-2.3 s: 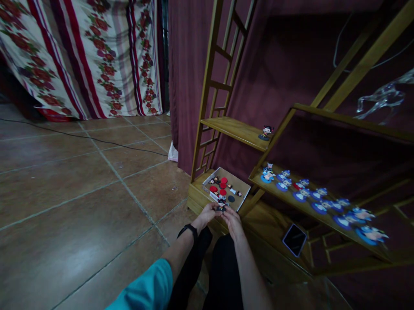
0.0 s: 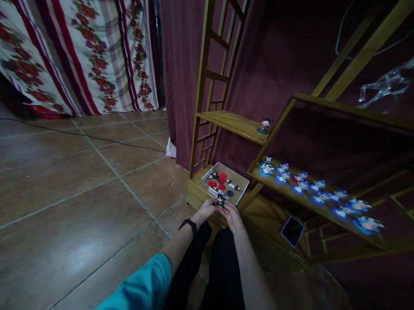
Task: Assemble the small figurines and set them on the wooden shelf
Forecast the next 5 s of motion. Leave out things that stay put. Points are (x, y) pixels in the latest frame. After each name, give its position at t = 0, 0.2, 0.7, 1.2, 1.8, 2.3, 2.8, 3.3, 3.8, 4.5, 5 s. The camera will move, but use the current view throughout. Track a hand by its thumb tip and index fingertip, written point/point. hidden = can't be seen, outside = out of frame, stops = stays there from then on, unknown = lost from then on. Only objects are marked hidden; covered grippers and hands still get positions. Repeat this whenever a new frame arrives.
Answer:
left hand: (224, 209)/(224, 204) (223, 209)/(224, 204) (223, 207)/(225, 204) (223, 209)/(223, 201) (223, 210)/(222, 203) (223, 212)/(221, 203) (222, 211)/(221, 202) (221, 209)/(219, 203) (221, 208)/(221, 203) (220, 211)/(217, 202) (219, 207)/(215, 200)

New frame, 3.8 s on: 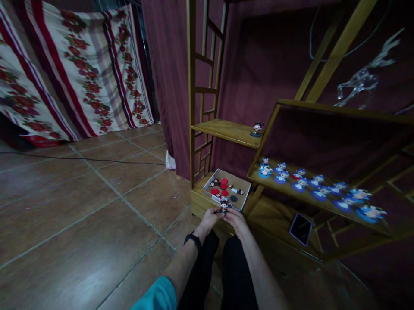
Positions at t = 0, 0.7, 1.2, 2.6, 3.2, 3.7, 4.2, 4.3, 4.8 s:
left hand: (226, 215)/(226, 210) (225, 218)/(221, 210) (225, 214)/(220, 208) (222, 212)/(218, 206) (225, 214)/(224, 206) stops
right hand: (226, 213)/(226, 209) (225, 214)/(226, 208) (230, 218)/(231, 212) (222, 239)/(223, 230) (228, 211)/(227, 207) stops

